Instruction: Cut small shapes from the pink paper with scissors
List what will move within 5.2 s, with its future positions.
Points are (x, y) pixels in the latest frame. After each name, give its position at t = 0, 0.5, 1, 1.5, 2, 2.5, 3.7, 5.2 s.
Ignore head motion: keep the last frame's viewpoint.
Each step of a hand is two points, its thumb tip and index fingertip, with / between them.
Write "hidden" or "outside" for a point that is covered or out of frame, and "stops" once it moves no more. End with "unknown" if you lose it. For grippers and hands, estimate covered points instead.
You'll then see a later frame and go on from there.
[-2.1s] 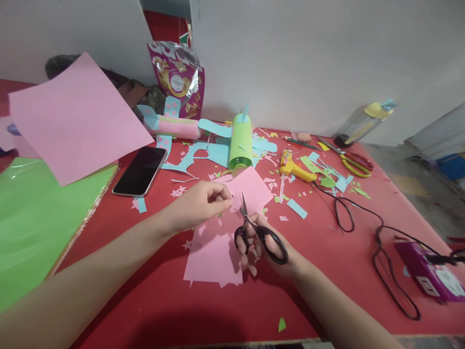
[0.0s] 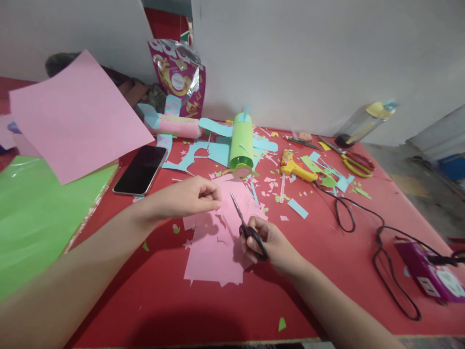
black-handled scissors: (246, 227) (260, 217) (261, 217) (264, 216) (268, 213) (268, 213) (266, 216) (250, 229)
small pink paper cutout: (222, 203) (236, 220) (245, 227) (246, 228) (247, 217) (246, 214) (249, 225) (240, 202)
left hand: (219, 207)/(210, 210) (230, 222)/(224, 226) (241, 228)/(230, 234) (240, 230)/(235, 237) (243, 217)/(233, 227) (243, 215)/(234, 224) (248, 227)/(234, 237) (237, 203)/(232, 215)
right hand: (245, 239)/(258, 237) (251, 233)/(264, 221) (245, 232)/(264, 221) (246, 231)/(267, 221) (251, 224)/(270, 218) (251, 224)/(270, 217) (248, 229)/(270, 218) (259, 243)/(252, 232)

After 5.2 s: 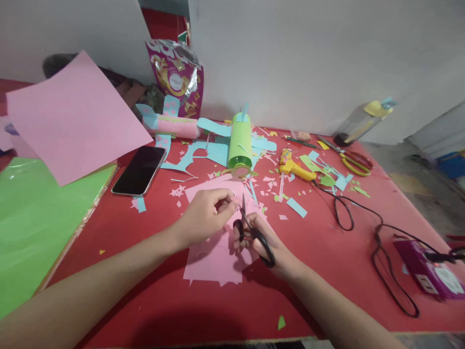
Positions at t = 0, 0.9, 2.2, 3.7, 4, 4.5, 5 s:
black-handled scissors: (248, 228) (248, 227) (248, 228) (247, 228) (247, 229) (247, 229) (265, 218)
left hand: (235, 203)/(230, 215) (237, 201)/(235, 212) (237, 203)/(231, 215) (238, 204)/(227, 218) (239, 206)/(228, 218) (238, 205)/(228, 218) (240, 211)/(233, 222)
right hand: (257, 242)/(250, 231) (257, 238)/(252, 231) (258, 242)/(252, 232) (256, 242)/(251, 234) (255, 242)/(251, 234) (254, 239)/(250, 233) (251, 230)/(264, 222)

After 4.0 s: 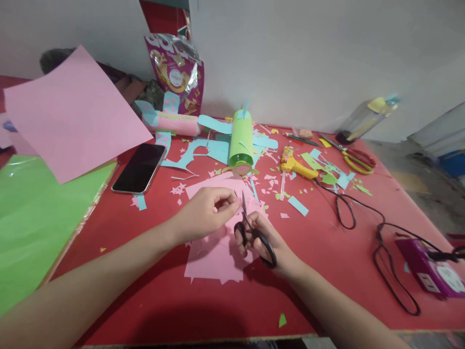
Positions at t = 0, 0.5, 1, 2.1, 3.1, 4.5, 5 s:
black-handled scissors: (248, 227) (248, 227) (266, 217) (272, 213) (252, 217) (243, 230) (241, 227)
small pink paper cutout: (240, 201) (240, 202) (244, 208) (250, 220) (231, 199) (231, 211) (229, 210)
left hand: (240, 204)/(229, 216) (240, 203)/(229, 216) (242, 209)/(234, 220) (251, 220)/(237, 234) (234, 197)/(227, 209) (233, 209)/(226, 222) (232, 207)/(219, 220)
right hand: (257, 241)/(252, 232) (256, 238)/(252, 232) (253, 228)/(265, 220) (253, 220)/(273, 217) (250, 221)/(257, 219) (256, 239)/(247, 230) (256, 230)/(245, 236)

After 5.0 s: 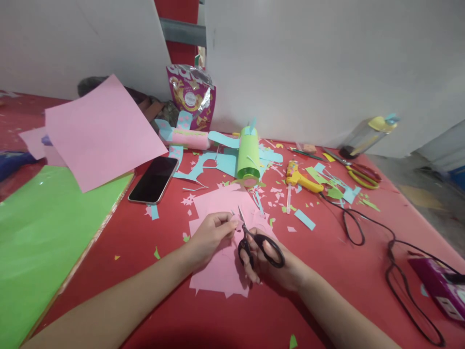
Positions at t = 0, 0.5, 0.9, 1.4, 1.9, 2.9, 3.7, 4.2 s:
black-handled scissors: (250, 239) (249, 240) (247, 240) (247, 240) (245, 243) (245, 248) stops
small pink paper cutout: (238, 222) (239, 223) (239, 224) (239, 226) (240, 228) (240, 229) (243, 233) (243, 234)
left hand: (241, 220)/(228, 232) (241, 220)/(230, 233) (240, 220)/(228, 233) (241, 222)/(229, 235) (240, 224)/(227, 239) (243, 228)/(238, 244) (244, 230)/(238, 248) (244, 231)/(238, 250)
right hand: (266, 243)/(254, 249) (265, 242)/(253, 248) (258, 243)/(249, 249) (258, 245)/(251, 249) (255, 249)/(248, 251) (251, 254)/(246, 256) (249, 260)/(243, 261) (249, 261)/(246, 262)

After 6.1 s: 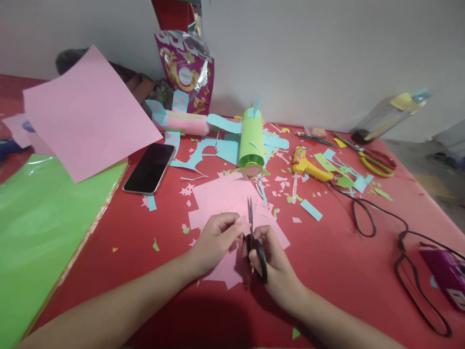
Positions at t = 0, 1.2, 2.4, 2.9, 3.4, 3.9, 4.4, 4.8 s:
black-handled scissors: hidden (271, 227) (261, 234) (263, 238) stops
small pink paper cutout: (245, 225) (250, 235) (241, 193) (254, 201) stops
left hand: (244, 222)/(235, 240) (243, 233)/(241, 242) (242, 191)/(236, 206) (250, 199)/(240, 214) (252, 204)/(246, 219) stops

